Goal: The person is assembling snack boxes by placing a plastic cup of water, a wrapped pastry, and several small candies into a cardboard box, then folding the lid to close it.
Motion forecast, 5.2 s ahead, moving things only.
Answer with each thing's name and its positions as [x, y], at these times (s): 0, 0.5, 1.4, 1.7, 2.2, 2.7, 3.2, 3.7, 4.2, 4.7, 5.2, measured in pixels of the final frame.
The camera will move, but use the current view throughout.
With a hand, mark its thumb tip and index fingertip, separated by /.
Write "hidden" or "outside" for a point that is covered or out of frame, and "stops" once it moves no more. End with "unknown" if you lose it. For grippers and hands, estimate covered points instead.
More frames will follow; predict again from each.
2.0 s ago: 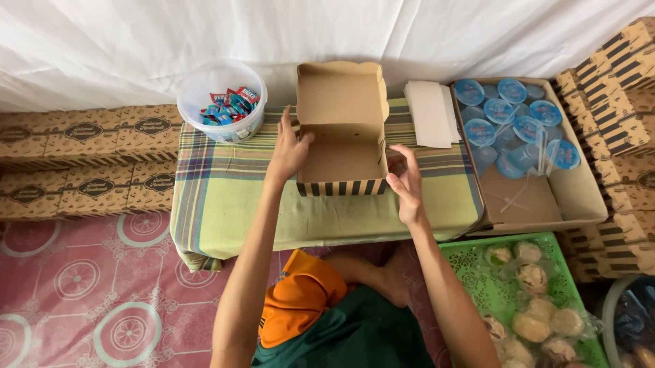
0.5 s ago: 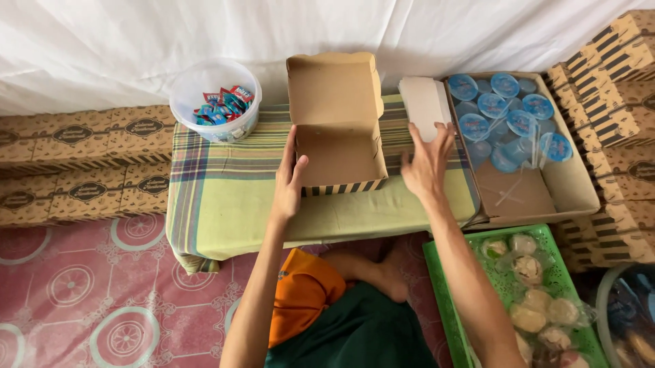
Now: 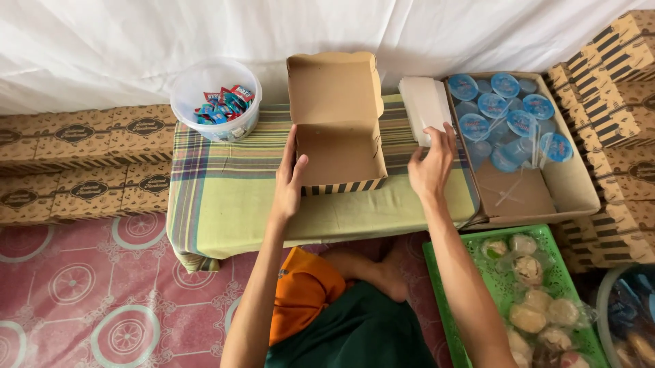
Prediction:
white paper napkin: [425, 110] [425, 135] [362, 114] [338, 117] [352, 133] [333, 139] [329, 150] [330, 155] [325, 152] stops
left hand: [306, 153]/[295, 123] [305, 153]/[297, 124] [347, 148]/[297, 114] [329, 138]/[272, 102] [321, 160]/[322, 115] [350, 173]/[346, 145] [356, 183]/[337, 168] [353, 188]/[338, 171] [301, 157]/[295, 136] stops
right hand: [420, 150]/[423, 132] [441, 141]/[456, 128] [415, 117]/[435, 110] [379, 139]/[397, 111] [359, 103]/[356, 98] [344, 128]/[315, 92] [339, 130]/[334, 126] [339, 136]/[339, 133] [334, 151]/[327, 137] [335, 150]/[325, 128] [324, 152]/[320, 140]

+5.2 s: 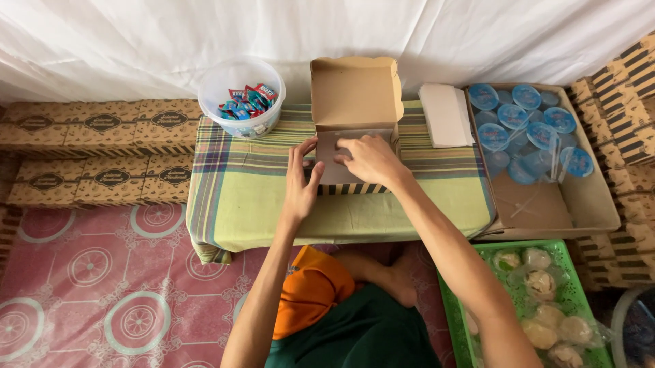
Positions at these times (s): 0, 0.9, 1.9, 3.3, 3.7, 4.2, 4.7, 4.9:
white paper napkin: [341, 158] [348, 157] [356, 162] stops
water cup with blue lid: hidden hidden [535, 174] [506, 181] [464, 174] [425, 187] [406, 163] [383, 159]
left hand: [321, 160]/[317, 139] [317, 160]/[314, 138] [329, 186]/[314, 142] [325, 181]/[314, 146] [324, 180]/[314, 145] [325, 180]/[315, 144] [318, 181]/[318, 143] [319, 179]/[318, 144]
right hand: [341, 155]/[337, 144] [322, 149]/[333, 160] [533, 186]/[535, 175] [522, 196]/[496, 168] [469, 177]/[459, 143] [399, 189]/[460, 174] [397, 150]/[415, 129] [370, 149]/[389, 129]

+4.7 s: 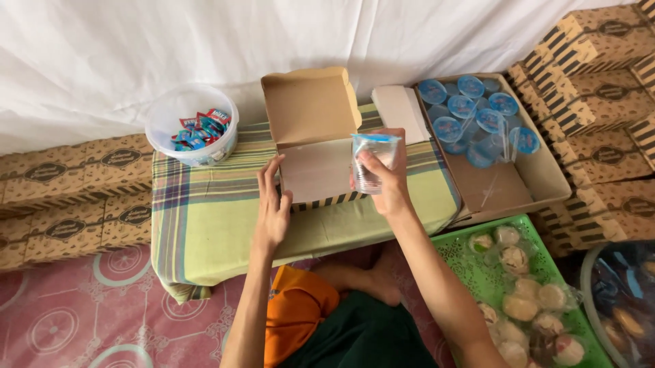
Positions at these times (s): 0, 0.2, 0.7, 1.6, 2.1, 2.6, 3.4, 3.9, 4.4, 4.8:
water cup with blue lid: [372, 163] [350, 162] [304, 175] [300, 179] [297, 168] stops
round pastry in clear wrapper: [514, 260] [514, 260] [514, 260] [514, 260] [514, 260] [523, 261] [480, 222] [356, 196] [338, 201] [339, 208]
left hand: [289, 192]/[282, 154] [289, 190]/[283, 154] [283, 182]/[283, 155] [283, 181]/[289, 158] [291, 182]/[295, 160] [300, 175]/[303, 152] [281, 181]/[280, 161] [340, 191]/[332, 189] [311, 175]/[318, 184] [320, 176]/[322, 185]
right hand: [362, 152]/[376, 129] [336, 154]/[352, 132] [289, 168]/[310, 152] [307, 183]/[304, 150] [469, 191]/[470, 208] [525, 261]/[546, 251] [485, 231]/[507, 213] [350, 210]/[361, 175] [355, 191]/[351, 178] [359, 182]/[351, 193]

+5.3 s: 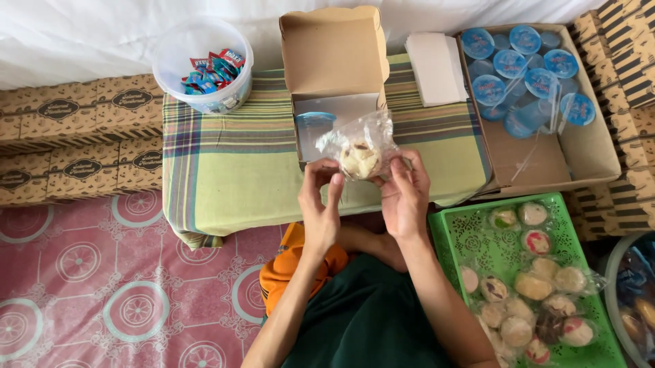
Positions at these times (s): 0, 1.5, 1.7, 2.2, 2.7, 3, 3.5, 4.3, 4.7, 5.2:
round pastry in clear wrapper: [360, 158] [348, 178] [342, 168] [355, 147] [359, 152] [354, 151] [353, 157] [356, 156] [348, 160] [332, 148]
left hand: [338, 174]/[337, 165] [318, 163]/[324, 167] [314, 151]/[317, 152] [336, 166]/[318, 144] [334, 164]/[328, 152] [342, 173]/[341, 167] [337, 169]/[342, 170] [342, 173]/[328, 162] [350, 171]/[321, 131] [336, 157]/[296, 123]
right hand: [396, 159]/[392, 155] [371, 158]/[377, 147] [352, 182]/[362, 137] [388, 149]/[389, 143] [393, 147]/[391, 153] [389, 149]/[388, 155] [386, 152]/[383, 154] [376, 158]/[388, 129] [389, 150]/[377, 132] [421, 135]/[450, 104]

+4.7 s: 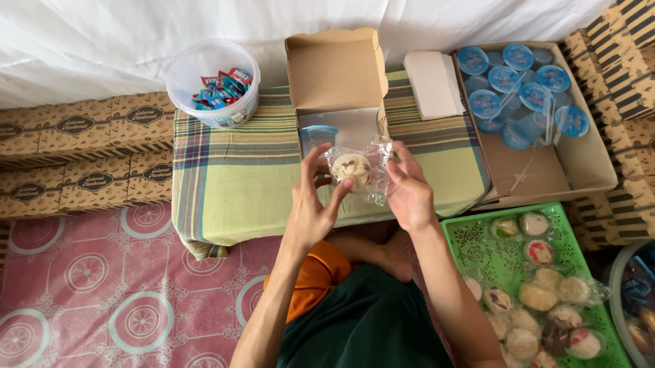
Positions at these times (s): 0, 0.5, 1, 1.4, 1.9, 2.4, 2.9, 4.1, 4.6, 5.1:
round pastry in clear wrapper: [351, 171] [336, 159] [357, 139] [358, 148] [357, 158] [358, 158] [357, 157] [356, 163] stops
left hand: [352, 180]/[326, 143] [339, 167]/[303, 135] [364, 155]/[337, 124] [356, 151]/[336, 127] [342, 150]/[336, 150] [343, 152]/[335, 147] [345, 146]/[338, 146] [347, 157]/[347, 157] [325, 165]/[331, 159] [333, 164]/[337, 159]
right hand: [390, 161]/[379, 145] [421, 148]/[448, 119] [369, 148]/[379, 130] [372, 138]/[377, 140] [377, 145]/[383, 150] [380, 147]/[381, 144] [380, 144]/[377, 144] [562, 205]/[567, 201] outside outside

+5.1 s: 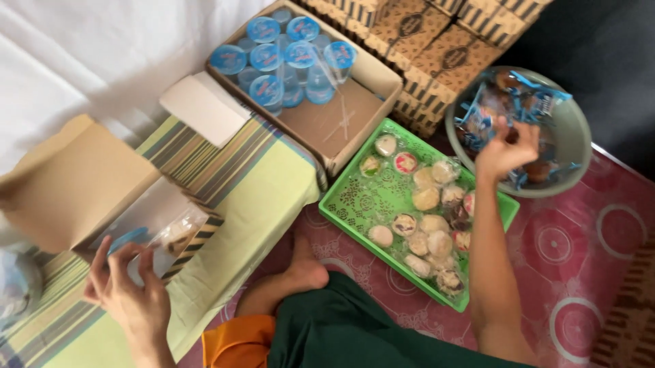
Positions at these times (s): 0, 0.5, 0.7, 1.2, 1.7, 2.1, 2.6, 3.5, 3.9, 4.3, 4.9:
blue Susu Vanila cake packet: [493, 118] [314, 161] [262, 183] [238, 187] [234, 186] [234, 186] [234, 186] [245, 177] [186, 155] [94, 206] [118, 226]
left hand: [147, 256]/[146, 251] [149, 248]/[144, 252] [141, 249]/[137, 254] [131, 252]/[127, 257] [133, 248]/[126, 253] [131, 248]/[125, 252] [129, 248]/[124, 253] [120, 252]/[118, 253] [119, 252]/[118, 256] [121, 251]/[122, 250] [119, 252]/[116, 249]
right hand: [502, 117]/[505, 125] [330, 131]/[339, 130] [268, 151]/[273, 142] [253, 177]/[256, 153] [245, 215]/[209, 190] [217, 225]/[212, 178] [225, 224]/[213, 181] [251, 166]/[242, 155] [195, 138]/[190, 127] [107, 185]/[104, 179] [124, 204]/[115, 208]

